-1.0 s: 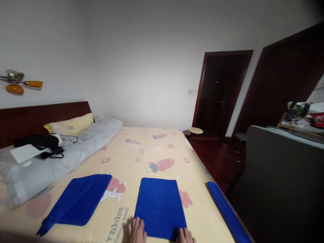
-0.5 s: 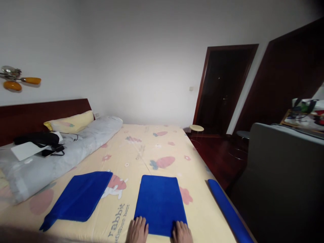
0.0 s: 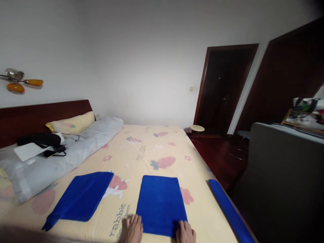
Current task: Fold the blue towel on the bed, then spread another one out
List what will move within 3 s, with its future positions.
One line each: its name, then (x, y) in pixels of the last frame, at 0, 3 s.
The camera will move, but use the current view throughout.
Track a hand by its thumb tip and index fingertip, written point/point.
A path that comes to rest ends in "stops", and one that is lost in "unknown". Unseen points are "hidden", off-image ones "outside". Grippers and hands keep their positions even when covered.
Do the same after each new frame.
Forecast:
left hand: (141, 223)/(143, 217) (150, 221)/(152, 214)
right hand: (176, 229)/(173, 222) (167, 224)/(165, 220)

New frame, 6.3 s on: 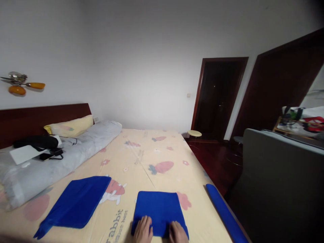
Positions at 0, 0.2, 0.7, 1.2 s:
left hand: (148, 228)/(151, 219) (155, 231)/(158, 222) (135, 227)/(137, 221) (156, 228)/(157, 220)
right hand: (169, 231)/(166, 225) (163, 229)/(160, 222) (184, 237)/(181, 228) (161, 228)/(160, 222)

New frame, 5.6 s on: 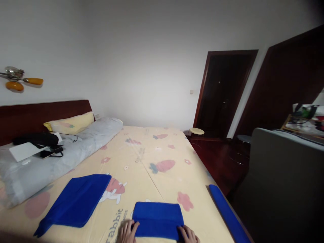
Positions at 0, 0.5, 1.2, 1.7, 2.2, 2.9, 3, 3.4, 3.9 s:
left hand: outside/(139, 223) (130, 241)/(139, 229) (131, 222)/(134, 215) (153, 224)/(157, 214) (149, 231)/(152, 214) (146, 230)/(151, 211) (148, 228)/(152, 208) (143, 227)/(145, 207) (141, 225)/(143, 206)

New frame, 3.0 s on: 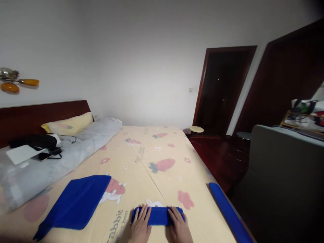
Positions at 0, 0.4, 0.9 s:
left hand: (149, 227)/(152, 207) (144, 226)/(145, 207) (142, 225)/(144, 206)

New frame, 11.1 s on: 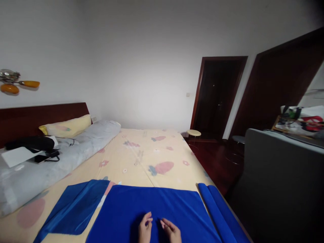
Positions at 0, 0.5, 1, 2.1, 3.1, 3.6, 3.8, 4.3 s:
blue towel: (152, 215) (152, 214) (153, 212) (154, 209) (154, 203) (155, 201) stops
left hand: (149, 219)/(153, 211) (131, 219)/(133, 215) (117, 215)/(116, 208) (127, 215)/(128, 203) (122, 193)/(119, 187) (149, 196)/(148, 188) (131, 192)/(127, 185) (123, 192)/(115, 186)
right hand: (164, 223)/(161, 219) (186, 227)/(184, 222) (189, 221)/(187, 216) (178, 212)/(178, 206) (194, 195)/(196, 192) (161, 200)/(161, 191) (179, 198)/(181, 190) (186, 198)/(192, 192)

